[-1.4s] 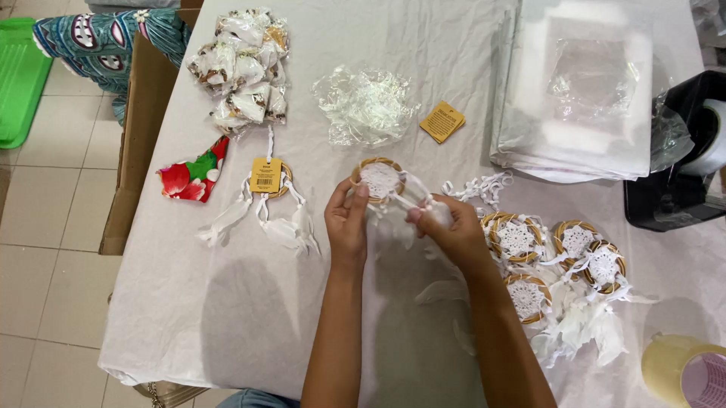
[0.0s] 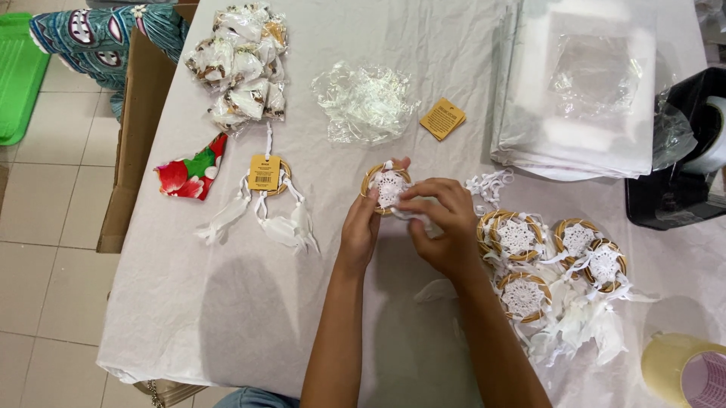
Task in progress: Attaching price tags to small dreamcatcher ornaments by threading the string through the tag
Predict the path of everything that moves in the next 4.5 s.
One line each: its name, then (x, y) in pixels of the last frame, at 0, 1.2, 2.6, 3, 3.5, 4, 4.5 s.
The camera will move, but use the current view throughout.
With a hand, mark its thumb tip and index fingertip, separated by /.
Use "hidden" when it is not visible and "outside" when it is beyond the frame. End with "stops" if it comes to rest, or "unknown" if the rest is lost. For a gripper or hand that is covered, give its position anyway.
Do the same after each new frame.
small wicker dreamcatcher with white feathers: (387, 188) (373, 195) (364, 197) (368, 196) (385, 197) (395, 206) (403, 204)
white string loop: hidden hidden hidden hidden hidden (456, 187) (473, 170)
left hand: (378, 182)/(395, 162) (363, 187)/(377, 170) (365, 178)/(367, 170) (366, 178)/(366, 171) (374, 187)/(377, 168) (383, 195)/(391, 180) (396, 196)/(400, 177)
right hand: (413, 215)/(397, 212) (436, 195)/(435, 185) (378, 267)/(404, 299) (375, 311)/(385, 338) (453, 185)/(455, 180) (450, 189)/(461, 188) (478, 170)/(476, 165)

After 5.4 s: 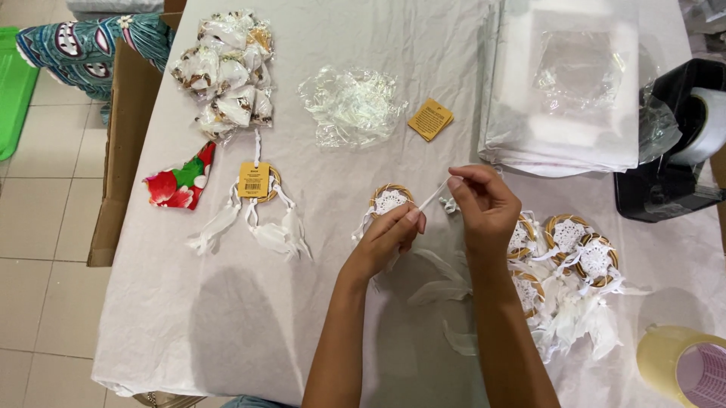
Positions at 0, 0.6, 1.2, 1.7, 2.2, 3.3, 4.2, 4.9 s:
white string loop: (433, 196) (415, 189) (438, 196) (439, 203) (466, 171) (473, 170) (429, 181) (408, 188)
yellow price tag: (429, 119) (429, 119) (429, 119) (429, 119) (429, 119) (409, 165) (385, 184) (405, 192)
left hand: (413, 209)/(426, 228) (404, 203)/(423, 210) (428, 214)/(444, 212) (426, 224)/(434, 227) (401, 184)/(405, 171) (400, 175)/(399, 143) (385, 196)/(362, 161) (400, 199)/(402, 179)
right hand: (450, 179)/(452, 172) (423, 194)/(428, 165) (447, 181)/(444, 179) (462, 175)/(478, 178) (465, 172)/(474, 170) (472, 174)/(481, 169) (427, 183)/(434, 179) (411, 190)/(412, 188)

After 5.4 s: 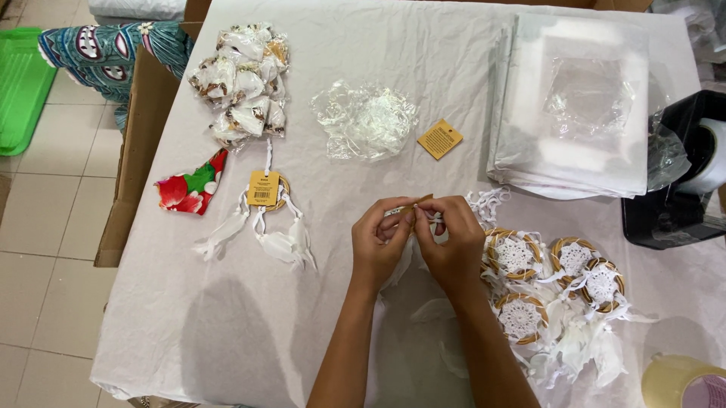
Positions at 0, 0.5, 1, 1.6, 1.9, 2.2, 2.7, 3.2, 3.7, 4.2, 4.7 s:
white string loop: (429, 215) (434, 212) (430, 221) (429, 216) (412, 212) (396, 219) (407, 213) (406, 220) (423, 209) (417, 205) (423, 217)
yellow price tag: (415, 204) (420, 223) (417, 237) (412, 229) (407, 220) (408, 221) (404, 229) (402, 236) (424, 237) (420, 235) (414, 240)
left hand: (414, 213)/(418, 198) (411, 219)/(420, 206) (408, 227)/(407, 213) (405, 217)/(401, 211) (391, 211)/(388, 206) (399, 215)/(401, 207) (388, 207)/(388, 204) (389, 204)/(383, 198) (407, 225)/(378, 185) (401, 210)/(385, 193) (405, 211)/(391, 194)
right hand: (420, 208)/(420, 207) (423, 208)/(429, 194) (413, 222)/(420, 204) (412, 216)/(423, 196) (423, 211)/(424, 201) (409, 217)/(414, 196) (419, 220)/(414, 217) (404, 222)/(411, 209) (421, 213)/(424, 210) (419, 214)/(422, 208) (412, 216)/(408, 210)

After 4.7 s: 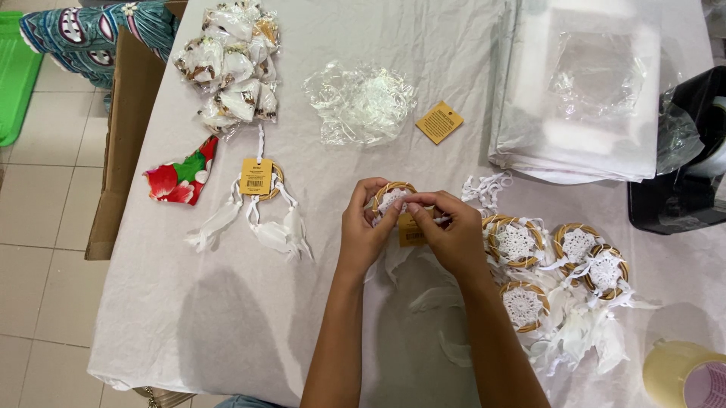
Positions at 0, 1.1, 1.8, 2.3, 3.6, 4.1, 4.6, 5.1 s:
small wicker dreamcatcher with white feathers: (394, 203) (402, 205) (400, 203) (402, 203) (404, 204) (407, 204) (406, 206) (406, 215)
yellow price tag: (411, 230) (414, 230) (416, 230) (412, 230) (412, 224) (436, 211) (427, 218) (417, 226)
left hand: (401, 200)/(387, 182) (406, 209)/(396, 190) (404, 202)/(395, 188) (405, 202)/(397, 190) (403, 202)/(397, 186) (408, 203)/(400, 189) (412, 207)/(405, 193) (403, 205)/(407, 197)
right hand: (409, 205)/(405, 199) (416, 202)/(409, 197) (422, 200)/(420, 195) (418, 200)/(409, 192) (414, 203)/(419, 198) (417, 199)/(420, 194) (417, 196)/(420, 196) (414, 198)/(424, 201)

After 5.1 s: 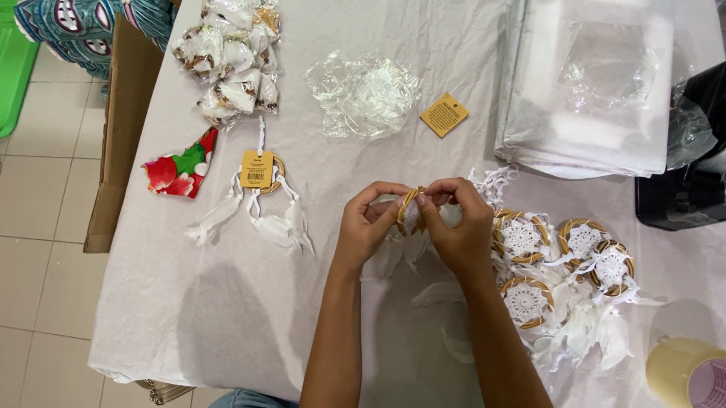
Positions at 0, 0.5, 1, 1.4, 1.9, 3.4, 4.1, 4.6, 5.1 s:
small wicker dreamcatcher with white feathers: (411, 211) (409, 216) (410, 218) (402, 206) (400, 210) (397, 205) (396, 195) (413, 210) (418, 210)
white string loop: hidden hidden hidden (388, 187) (388, 186) (393, 183) (394, 173) (416, 191) (421, 194)
yellow price tag: (421, 221) (421, 223) (435, 212) (411, 218) (402, 212) (403, 208) (400, 196) hidden hidden
left hand: (406, 200)/(410, 192) (407, 203)/(403, 185) (401, 201)/(402, 191) (377, 187)/(375, 181) (370, 184)/(368, 179) (384, 181)/(382, 171) (382, 182)/(381, 169) (399, 194)/(403, 178) (419, 205)/(410, 179)
right hand: (417, 193)/(428, 196) (415, 199)/(423, 198) (414, 199)/(421, 199) (415, 206)/(411, 192) (416, 199)/(418, 195) (425, 197)/(406, 193) (420, 196)/(405, 195) (423, 196)/(430, 186) (430, 193)/(430, 180)

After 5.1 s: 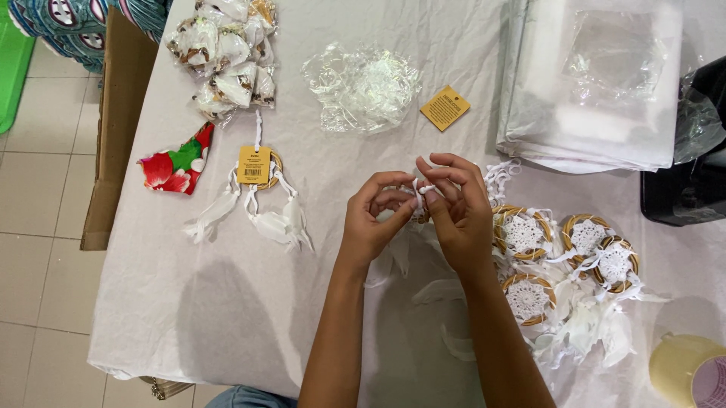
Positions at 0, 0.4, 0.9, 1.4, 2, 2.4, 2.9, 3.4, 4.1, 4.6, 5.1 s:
small wicker dreamcatcher with white feathers: (417, 207) (412, 214) (409, 215) (406, 232) (393, 229) (401, 226) (414, 239) (398, 222) (400, 221) (411, 230) (417, 232)
white string loop: (420, 190) (411, 197) (406, 192) (399, 196) (391, 187) (407, 199) (419, 191) (396, 176) (398, 179) (415, 195) (426, 188)
yellow price tag: hidden hidden (420, 214) (413, 230) (401, 225) (406, 224) (417, 238) (396, 217) (396, 218) (409, 225) (419, 233)
left hand: (418, 202)/(409, 175) (412, 198)/(412, 183) (401, 195)/(388, 170) (390, 189)/(376, 169) (384, 166)/(369, 155) (403, 190)/(390, 173) (420, 179)/(406, 165) (390, 152)/(370, 144) (391, 165)/(366, 147) (416, 209)/(416, 198) (415, 222)/(408, 201)
right hand: (429, 189)/(429, 177) (418, 196)/(429, 174) (408, 204)/(410, 186) (407, 220)/(408, 189) (399, 223)/(401, 189) (413, 210)/(395, 197) (421, 211)/(411, 212) (398, 227)/(403, 188) (397, 226)/(409, 186) (423, 189)/(422, 198) (429, 194)/(427, 197)

